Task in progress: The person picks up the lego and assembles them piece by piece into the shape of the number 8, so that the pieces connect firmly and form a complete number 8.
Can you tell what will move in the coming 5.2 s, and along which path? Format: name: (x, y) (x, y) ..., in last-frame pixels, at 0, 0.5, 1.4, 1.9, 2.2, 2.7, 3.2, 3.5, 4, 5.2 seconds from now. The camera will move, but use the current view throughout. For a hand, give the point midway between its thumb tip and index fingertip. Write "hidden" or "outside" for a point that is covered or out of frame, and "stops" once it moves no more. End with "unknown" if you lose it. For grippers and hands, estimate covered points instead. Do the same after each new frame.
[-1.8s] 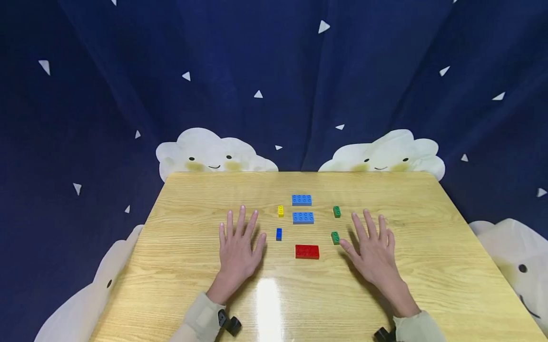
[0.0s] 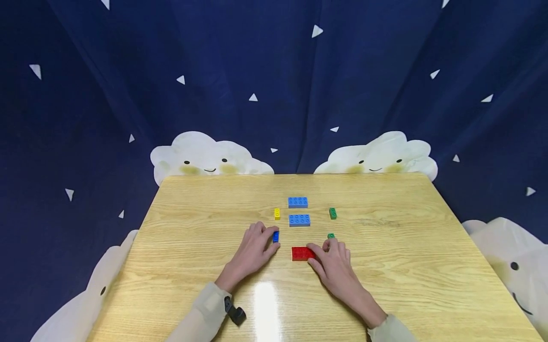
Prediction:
large red lego brick: (303, 254) (299, 251) (294, 248) stops
right hand: (309, 253) (305, 249) (299, 246) (298, 245) (298, 244) (298, 244) (298, 244) (298, 244) (298, 244) (305, 241)

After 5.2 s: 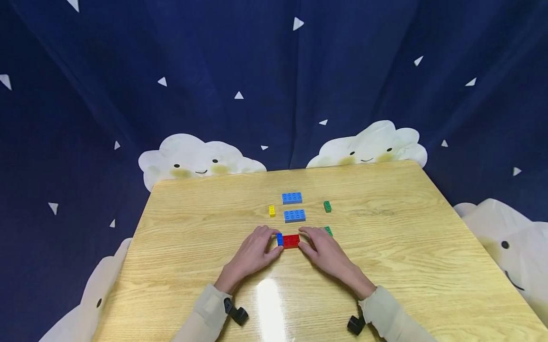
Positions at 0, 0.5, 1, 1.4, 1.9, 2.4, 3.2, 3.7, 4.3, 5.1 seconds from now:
small green lego brick: (329, 231) (329, 231) (329, 231) (328, 232) (322, 233) (312, 234) (300, 236) stops
right hand: (301, 237) (315, 231) (328, 231) (328, 232) (322, 233) (311, 234) (299, 236) stops

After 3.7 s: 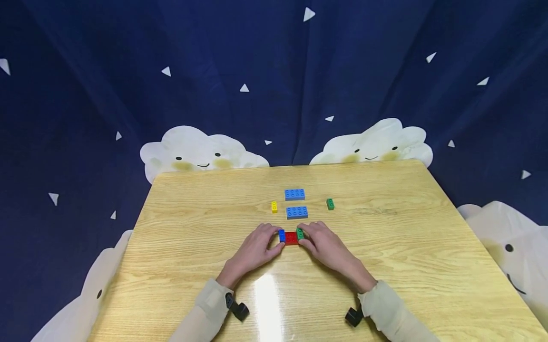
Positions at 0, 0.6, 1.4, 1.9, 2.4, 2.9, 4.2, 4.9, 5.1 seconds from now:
large light blue lego brick: (297, 212) (297, 212) (297, 212) (297, 212) (297, 212) (297, 213) (291, 215) (297, 226) (298, 227)
left hand: (285, 237) (285, 237) (287, 235) (285, 220) (289, 213) (293, 211) (288, 215) (295, 227) (293, 228)

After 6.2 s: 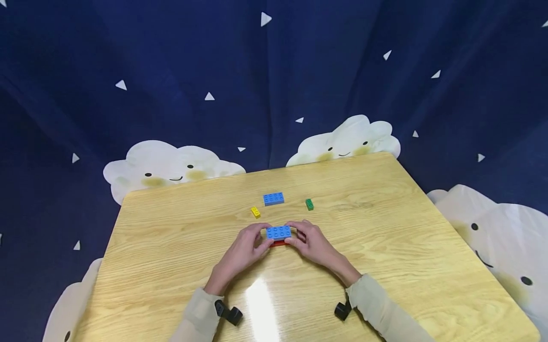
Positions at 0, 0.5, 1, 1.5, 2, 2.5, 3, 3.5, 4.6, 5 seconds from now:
small yellow lego brick: (255, 212) (255, 212) (255, 212) (256, 212) (256, 217) (263, 223) stops
small green lego brick: (309, 204) (309, 204) (309, 204) (309, 204) (309, 204) (309, 204) (309, 204) (309, 204) (303, 208) (293, 215)
left hand: (276, 234) (273, 231) (255, 211) (260, 213) (260, 217) (267, 223) stops
right hand: (287, 232) (287, 232) (286, 230) (286, 230) (286, 228) (284, 227) (283, 226) (283, 227) (303, 210) (293, 217)

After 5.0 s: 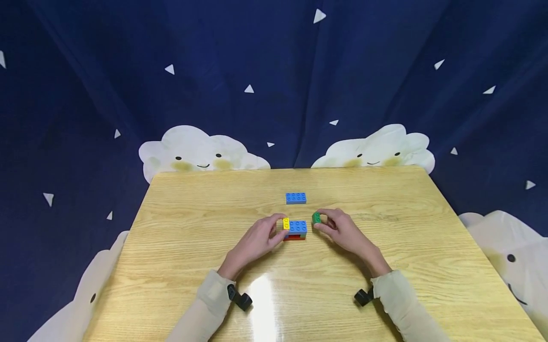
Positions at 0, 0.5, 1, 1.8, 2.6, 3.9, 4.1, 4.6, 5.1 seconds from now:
small green lego brick: (317, 218) (310, 221) (304, 223) stops
large light blue lego brick: (295, 198) (295, 198) (295, 198) (295, 198) (295, 198) (296, 199) (293, 200) (281, 200) (289, 211)
left hand: (290, 224) (290, 225) (290, 224) (290, 225) (289, 220) (294, 199) (291, 201) (278, 201) (285, 211)
right hand: (317, 219) (310, 223) (304, 225) (304, 224) (302, 226) (303, 226) (303, 225) (303, 222) (301, 220)

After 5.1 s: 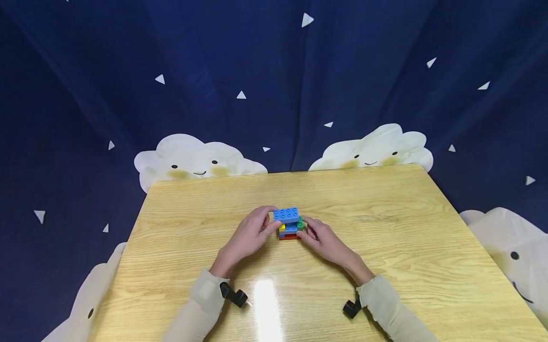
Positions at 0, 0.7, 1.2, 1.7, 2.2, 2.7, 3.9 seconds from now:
small yellow lego brick: (282, 227) hidden hidden hidden hidden hidden (275, 216)
small green lego brick: (301, 224) hidden hidden hidden hidden hidden (291, 214)

